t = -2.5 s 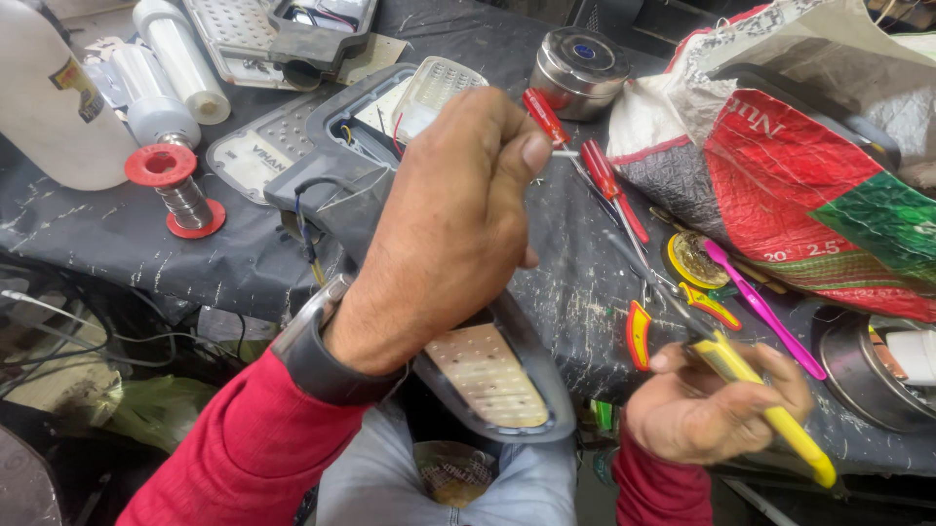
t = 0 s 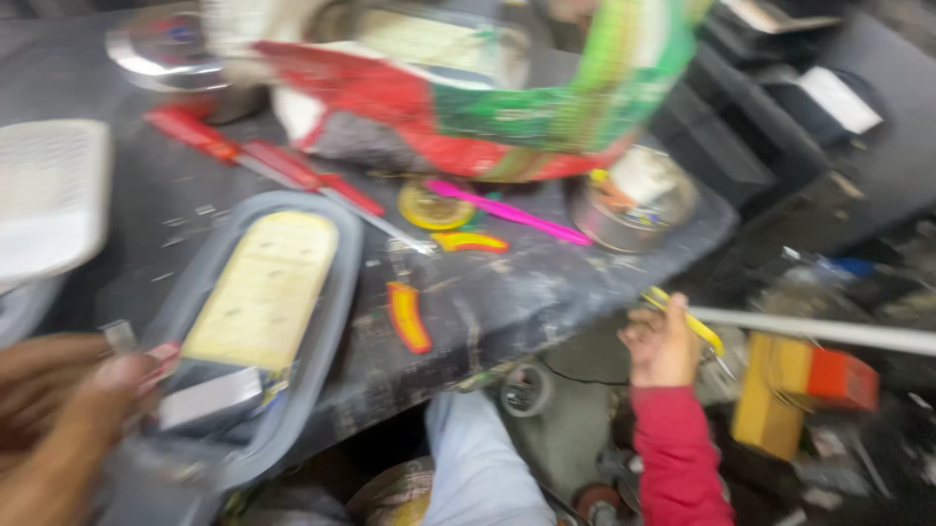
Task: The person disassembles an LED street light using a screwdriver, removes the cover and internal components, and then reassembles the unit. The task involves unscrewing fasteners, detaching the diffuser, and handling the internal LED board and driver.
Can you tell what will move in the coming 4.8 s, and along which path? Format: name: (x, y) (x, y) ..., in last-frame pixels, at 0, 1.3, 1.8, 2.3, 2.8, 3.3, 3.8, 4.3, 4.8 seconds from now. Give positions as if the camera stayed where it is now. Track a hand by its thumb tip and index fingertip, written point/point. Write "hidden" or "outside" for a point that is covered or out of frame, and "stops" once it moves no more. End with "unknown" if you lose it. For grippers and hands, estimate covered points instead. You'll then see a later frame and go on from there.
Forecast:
grey street light with yellowish LED board: hidden (216, 400) (229, 388) (241, 377) (262, 377) (231, 378) (261, 375) (269, 366) (268, 364)
right hand: (681, 297)/(645, 299) (191, 326)/(172, 321) unknown

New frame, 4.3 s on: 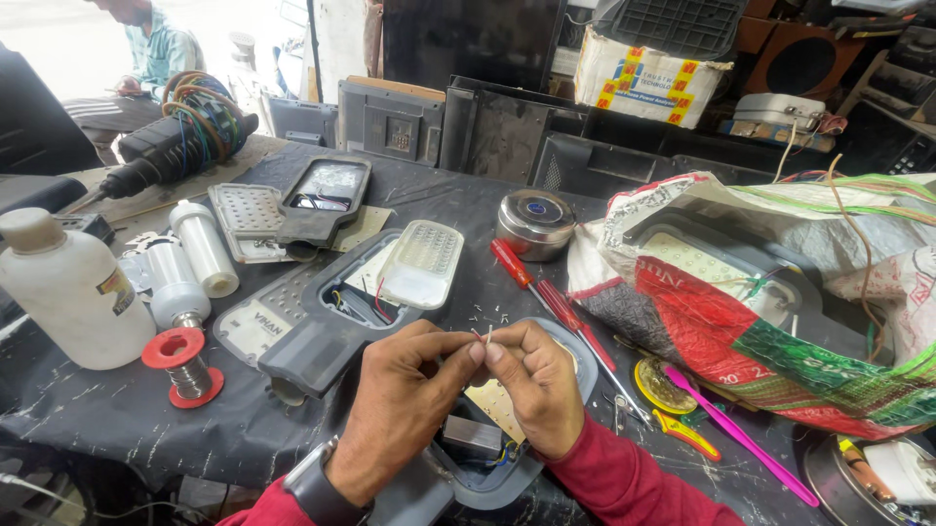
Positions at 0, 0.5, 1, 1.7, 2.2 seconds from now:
left hand: (478, 350)/(478, 341) (458, 327)/(457, 330) (454, 341)/(452, 340) (449, 336)/(450, 336) (466, 340)/(467, 347)

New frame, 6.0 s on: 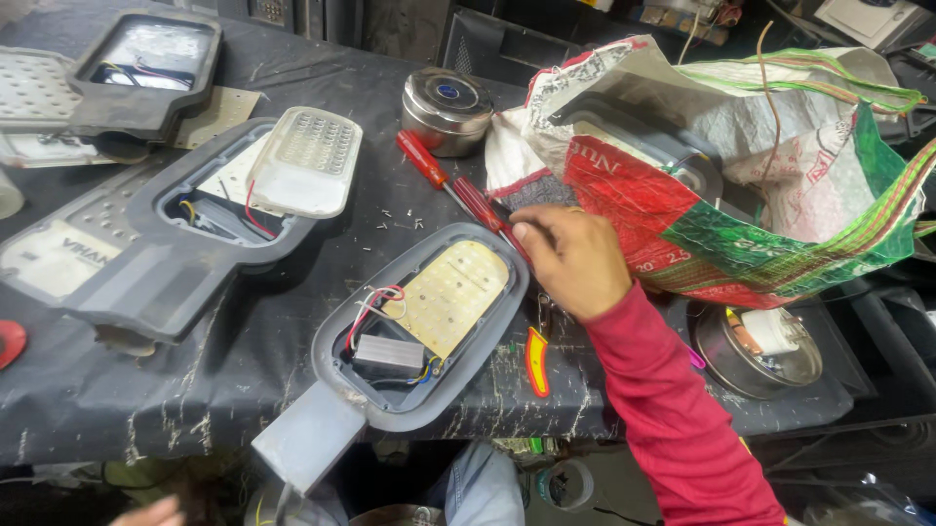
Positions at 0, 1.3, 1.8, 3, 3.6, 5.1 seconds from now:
grey street light with yellowish LED board: (407, 333) (388, 322) (383, 316) (415, 333) stops
large red-handled screwdriver: (494, 222) (599, 174) (546, 189) (537, 206) (516, 191) (533, 185)
left hand: (279, 514)/(156, 448) (366, 390)/(345, 366) (419, 332)/(413, 313) (518, 268)/(518, 257) (509, 267)/(501, 255) (497, 259)/(482, 257)
right hand: (522, 230)/(519, 218) (666, 118)/(658, 95) (605, 123)/(595, 108) (631, 135)/(544, 153) (503, 234)/(488, 220) (507, 222)/(513, 202)

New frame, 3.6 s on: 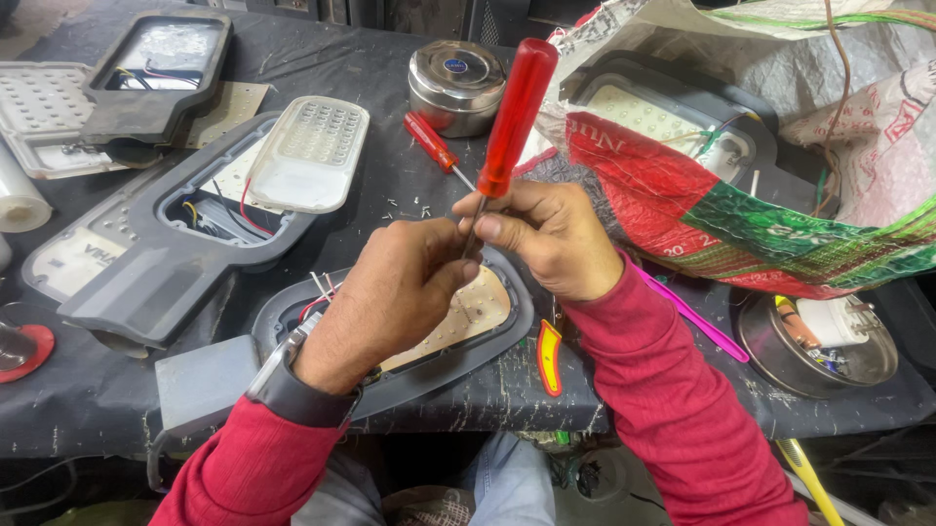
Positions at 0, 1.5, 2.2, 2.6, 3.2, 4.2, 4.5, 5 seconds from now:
large red-handled screwdriver: (497, 175) (519, 166) (531, 188) (520, 173) (519, 167) (554, 145) (579, 141) (515, 176)
left hand: (484, 265)/(478, 251) (480, 253)/(466, 251) (496, 229)/(482, 237) (493, 233)/(490, 231) (471, 278)/(468, 264) (455, 285)/(460, 269) (464, 269)/(457, 270) (476, 276)/(472, 281)
right hand: (482, 226)/(466, 210) (487, 212)/(494, 188) outside/(575, 79) (609, 21)/(525, 99) (491, 213)/(487, 164) (518, 189)/(520, 173) (528, 181)/(536, 165) (492, 223)/(494, 204)

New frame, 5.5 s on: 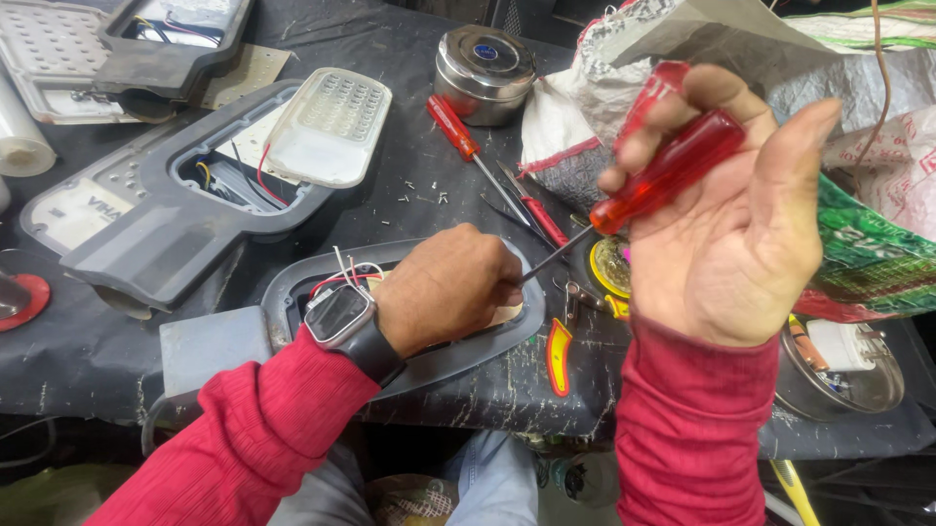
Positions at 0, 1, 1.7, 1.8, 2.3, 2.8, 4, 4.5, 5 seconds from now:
large red-handled screwdriver: (614, 215) (595, 225) (590, 201) (596, 207) (675, 174) (548, 208) (512, 234) (504, 217) (515, 227)
left hand: (514, 303)/(505, 293) (546, 309)/(521, 281) (506, 303)/(495, 299) (507, 307)/(493, 302) (474, 218)/(441, 233) (402, 215)/(407, 255) (460, 312)/(450, 308) (463, 293)/(467, 286) (475, 321)/(432, 307)
right hand: (789, 152)/(699, 180) (546, 256)/(557, 214) (543, 258)/(546, 221) (549, 246)/(554, 221) (607, 211)/(623, 195) (496, 248)/(511, 226) (491, 260)/(502, 188) (685, 56)/(576, 102) (436, 272)/(447, 211)

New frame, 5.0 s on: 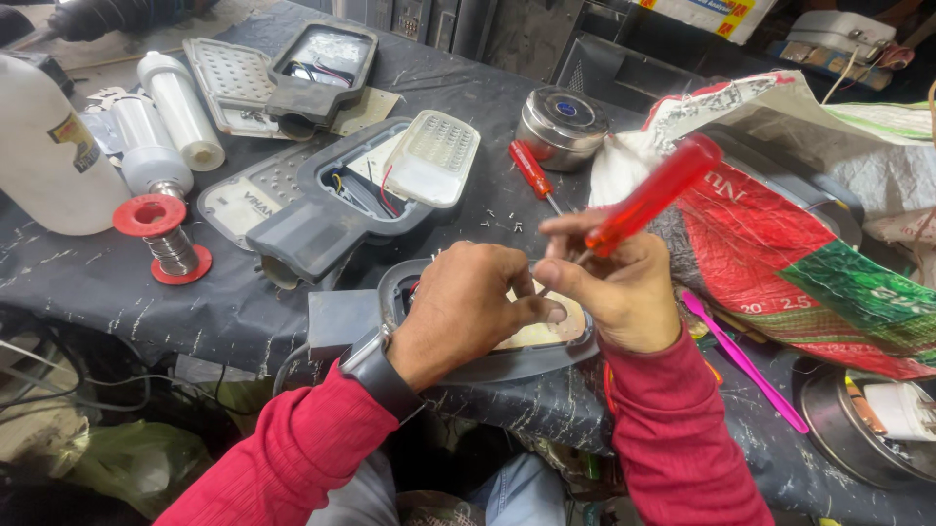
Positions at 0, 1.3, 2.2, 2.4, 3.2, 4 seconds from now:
large red-handled screwdriver: (604, 240) (683, 194) (613, 202) (611, 210) (609, 209) (587, 185)
left hand: (558, 317)/(519, 304) (506, 316)/(496, 311) (524, 249)/(509, 262) (527, 261)/(516, 259) (528, 266)/(515, 273) (525, 258)/(521, 263)
right hand: (540, 268)/(546, 225) (626, 225)/(636, 206) (567, 238)/(575, 218) (563, 240)/(578, 215) (556, 243)/(573, 219) (740, 38)/(680, 120)

